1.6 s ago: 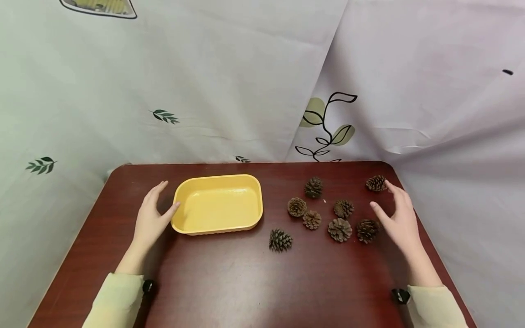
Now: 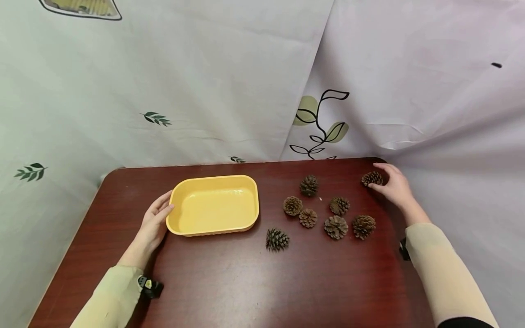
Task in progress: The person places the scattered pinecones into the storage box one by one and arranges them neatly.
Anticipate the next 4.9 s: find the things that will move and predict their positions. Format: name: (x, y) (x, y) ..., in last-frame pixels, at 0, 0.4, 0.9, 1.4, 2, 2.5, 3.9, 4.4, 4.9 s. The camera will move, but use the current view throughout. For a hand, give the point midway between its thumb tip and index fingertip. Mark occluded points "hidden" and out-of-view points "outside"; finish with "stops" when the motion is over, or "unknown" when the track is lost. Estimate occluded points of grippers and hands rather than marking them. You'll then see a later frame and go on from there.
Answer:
brown oval pinecone: (372, 179) (371, 180) (370, 178) (367, 173) (338, 164) (302, 165) (211, 199) (194, 210) (188, 215)
right hand: (372, 175) (368, 178) (366, 178) (361, 172) (332, 162) (295, 164) (198, 201) (178, 215) (172, 222)

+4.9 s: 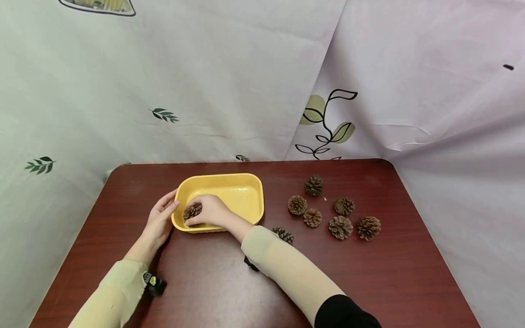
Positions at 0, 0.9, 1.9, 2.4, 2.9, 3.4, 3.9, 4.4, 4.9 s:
right hand: (178, 219) (176, 222) (191, 212) (234, 212) (269, 219) (280, 235) stops

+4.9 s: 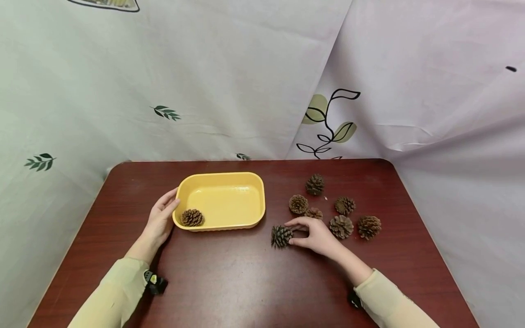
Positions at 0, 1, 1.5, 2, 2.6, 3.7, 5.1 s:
dark greenish pinecone: (281, 237) (270, 221) (248, 210) (230, 209) (219, 209) (213, 214) (212, 216)
right hand: (283, 237) (271, 218) (247, 205) (228, 204) (215, 205) (201, 212) (211, 205)

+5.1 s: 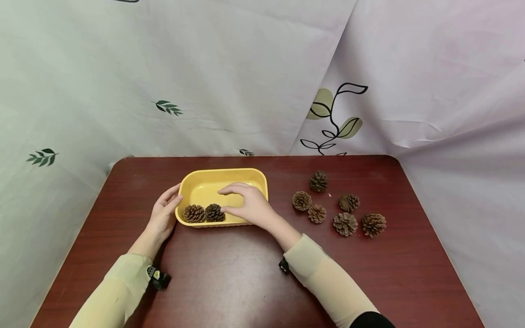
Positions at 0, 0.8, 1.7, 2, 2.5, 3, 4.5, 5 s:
round brown pinecone: (302, 201) (302, 201) (302, 201) (302, 201) (301, 201) (301, 201) (248, 198) (236, 206)
right hand: (214, 202) (262, 191) (295, 199) (298, 201) (298, 202) (296, 202) (243, 194) (227, 205)

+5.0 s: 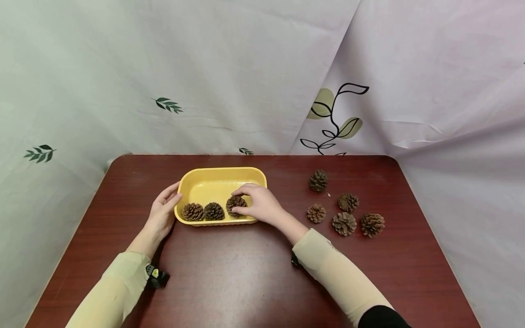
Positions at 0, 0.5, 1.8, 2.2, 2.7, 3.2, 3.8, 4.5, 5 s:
small reddish-brown pinecone: (316, 213) (316, 213) (316, 213) (316, 213) (316, 213) (316, 213) (316, 213) (316, 212) (304, 202)
right hand: (226, 204) (221, 209) (222, 207) (236, 196) (275, 194) (302, 200) (315, 211) (315, 210) (303, 201)

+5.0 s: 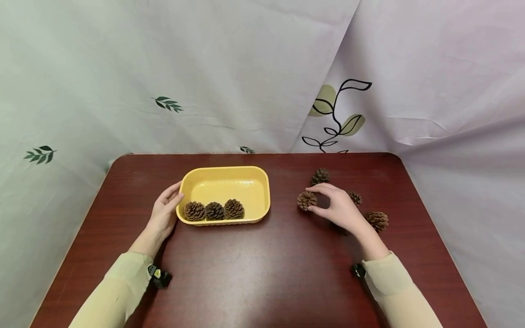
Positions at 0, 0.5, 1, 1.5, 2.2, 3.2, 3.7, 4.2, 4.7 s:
small reddish-brown pinecone: (307, 200) (278, 191) (255, 197) (252, 202) (252, 208) stops
right hand: (306, 200) (276, 190) (251, 198) (246, 204) (246, 210) (253, 196) (273, 183) (299, 172) (318, 168)

